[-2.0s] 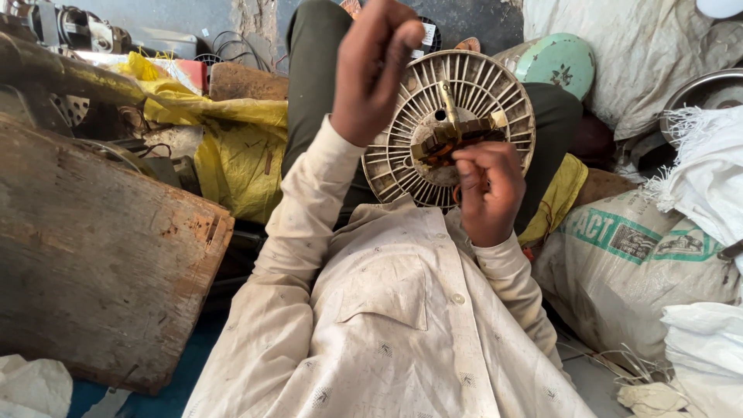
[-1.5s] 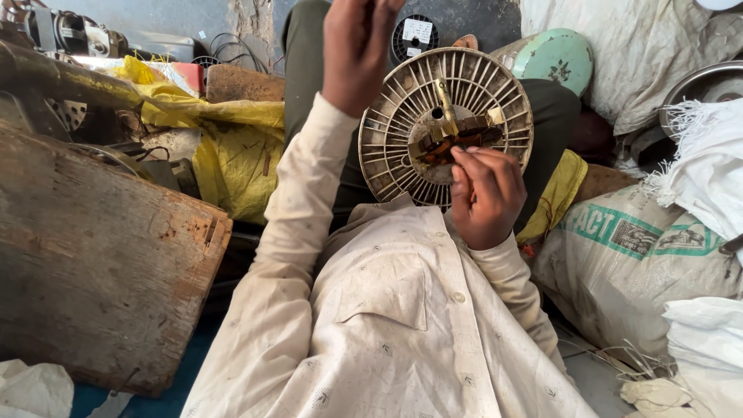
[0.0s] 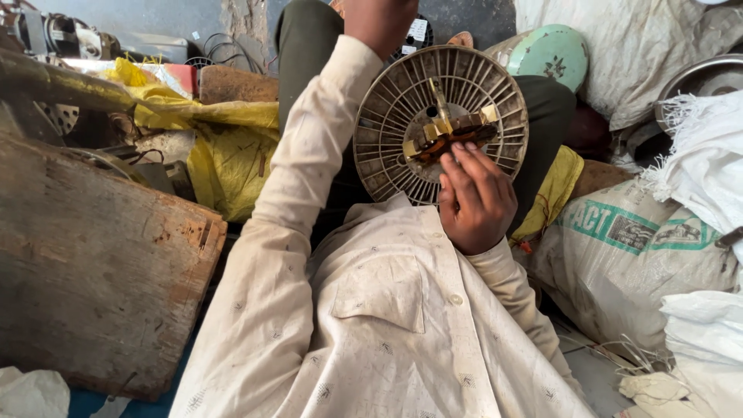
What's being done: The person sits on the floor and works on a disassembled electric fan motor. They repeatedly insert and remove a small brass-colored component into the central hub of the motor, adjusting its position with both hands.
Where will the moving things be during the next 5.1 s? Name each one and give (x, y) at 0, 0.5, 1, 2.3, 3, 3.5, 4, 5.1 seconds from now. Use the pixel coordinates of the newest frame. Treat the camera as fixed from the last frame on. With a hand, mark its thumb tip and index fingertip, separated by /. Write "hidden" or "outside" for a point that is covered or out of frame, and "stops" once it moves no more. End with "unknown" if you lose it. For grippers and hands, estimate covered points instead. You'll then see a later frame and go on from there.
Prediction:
fan motor stator with copper windings: (449, 135) (448, 137) (450, 139) (457, 141) (458, 131) (453, 137) (452, 142) (453, 152)
right hand: (447, 175)/(447, 155) (482, 137)/(509, 106) (477, 135)/(473, 100) (464, 154)/(463, 123) (468, 141)/(459, 118) (458, 144)/(461, 121) (459, 154)/(456, 127) (472, 98)/(451, 116)

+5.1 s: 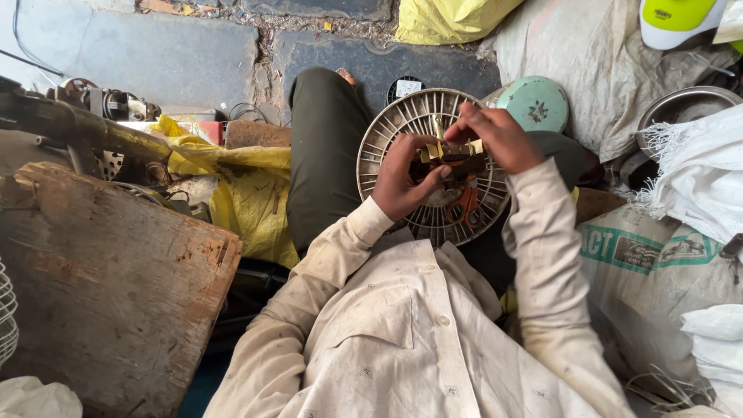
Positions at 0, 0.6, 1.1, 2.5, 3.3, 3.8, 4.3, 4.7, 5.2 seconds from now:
fan motor stator with copper windings: (453, 159) (445, 160) (443, 162) (449, 162) (431, 176) stops
left hand: (446, 171)/(434, 142) (436, 171)/(429, 145) (438, 175)/(430, 147) (441, 172)/(428, 145) (349, 167)/(341, 146) (356, 167)/(346, 150) (357, 167)/(345, 149) (334, 141)/(311, 111) (340, 120)/(298, 83)
right hand: (465, 112)/(450, 135) (432, 127)/(429, 134) (437, 105)/(434, 120) (435, 108)/(430, 121) (533, 168)/(574, 150) (533, 163)/(574, 149) (511, 135)/(570, 125) (504, 139)/(569, 119) (509, 140)/(560, 122)

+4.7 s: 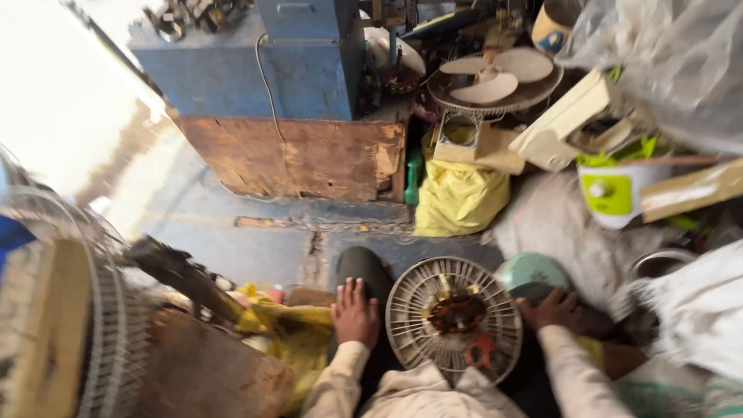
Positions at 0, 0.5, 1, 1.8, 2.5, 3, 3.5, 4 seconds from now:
left hand: (375, 297)/(359, 276) (380, 281)/(350, 257) (376, 277)/(347, 255) (386, 270)/(347, 247) (376, 271)/(339, 249) (380, 270)/(344, 248) (383, 266)/(345, 243) (377, 266)/(340, 241)
right hand: (514, 293)/(563, 275) (518, 293)/(556, 277) (524, 285)/(558, 276) (528, 286)/(560, 279) (514, 280)/(544, 272) (524, 286)/(553, 280) (534, 276)/(570, 270) (534, 278)/(577, 267)

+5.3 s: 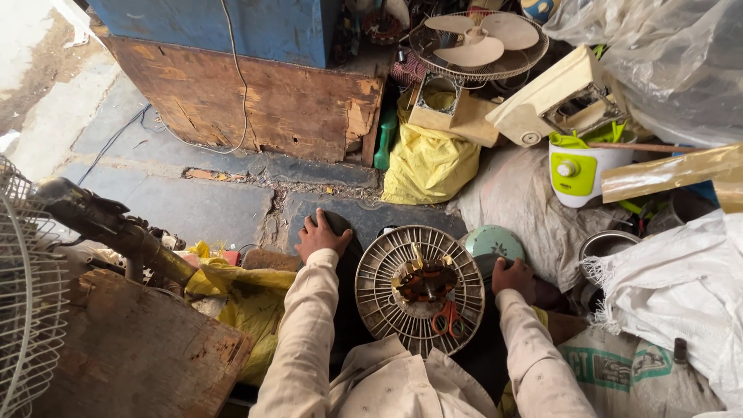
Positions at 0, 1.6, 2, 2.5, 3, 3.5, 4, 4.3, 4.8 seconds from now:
left hand: (353, 230)/(316, 203) (357, 199)/(338, 200) (354, 198)/(338, 208) (353, 200)/(338, 207) (349, 196)/(336, 200) (352, 197)/(336, 203) (358, 195)/(343, 200) (344, 200)/(342, 201) (410, 255)/(401, 262)
right hand: (500, 253)/(520, 253) (497, 243)/(510, 251) (498, 247)/(509, 250) (497, 242)/(507, 247) (494, 239)/(501, 244) (496, 242)/(506, 255) (500, 240)/(507, 252) (498, 252)/(502, 254) (441, 246)/(436, 260)

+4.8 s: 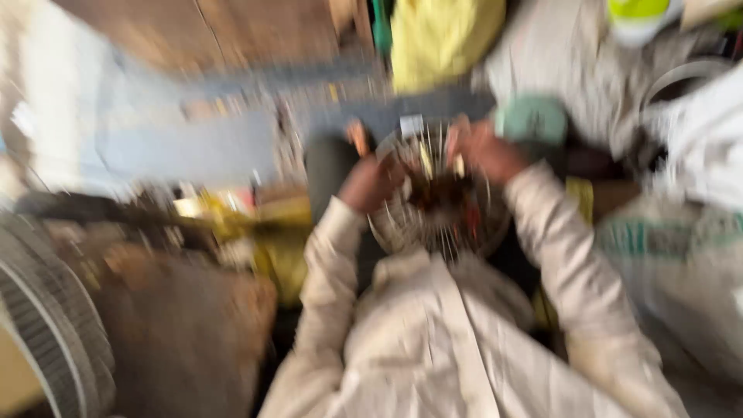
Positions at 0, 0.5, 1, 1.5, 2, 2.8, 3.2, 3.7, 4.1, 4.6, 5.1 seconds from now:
fan motor stator with copper windings: (439, 193) (437, 184) (438, 186) (438, 185) (445, 183) (437, 176) stops
left hand: (410, 164)/(404, 170) (422, 156)/(425, 160) (429, 154)/(432, 153) (427, 151)/(427, 152) (434, 157)/(434, 151) (450, 148)/(446, 155) (402, 143)/(413, 150) (394, 113)/(384, 114) (400, 85)/(392, 89) (433, 28)/(423, 28) (429, 145)/(430, 149)
right hand: (447, 142)/(444, 158) (425, 132)/(421, 154) (420, 135)/(420, 150) (429, 107)/(421, 110) (476, 141)/(469, 138) (445, 180)/(435, 169) (422, 200)/(410, 185) (437, 201)/(430, 182) (435, 201)/(427, 182) (421, 129)/(426, 128) (448, 94)/(440, 100)

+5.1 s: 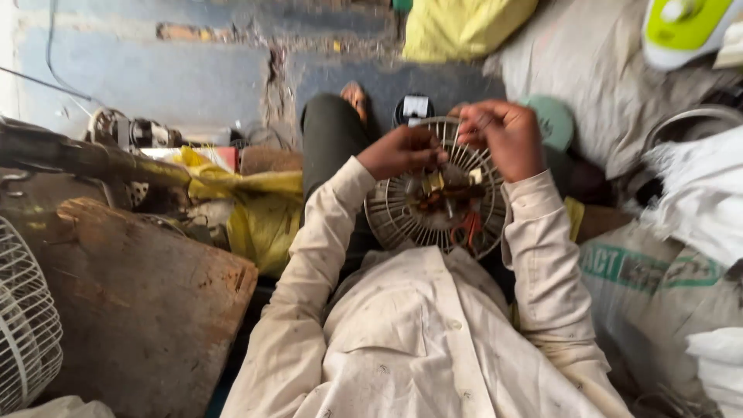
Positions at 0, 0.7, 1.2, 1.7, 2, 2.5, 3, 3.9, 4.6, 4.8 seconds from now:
fan motor stator with copper windings: (445, 190) (445, 193) (434, 196) (437, 194) (433, 195) (437, 192) (439, 197) (422, 206) (429, 202) (428, 204)
left hand: (442, 160)/(440, 161) (450, 171)/(450, 169) (474, 152)/(464, 168) (435, 135)/(424, 134) (453, 88)/(444, 85) (452, 172)/(439, 166) (455, 178)/(455, 177) (470, 145)/(463, 171) (440, 154)/(435, 138) (423, 135)/(420, 122)
right hand: (475, 111)/(464, 114) (490, 161)/(485, 154) (463, 200)/(461, 189) (445, 222)/(437, 204) (470, 175)/(476, 166) (481, 127)/(470, 131) (503, 133)/(490, 133) (460, 194)/(456, 187) (431, 220)/(432, 211) (434, 229)/(436, 219)

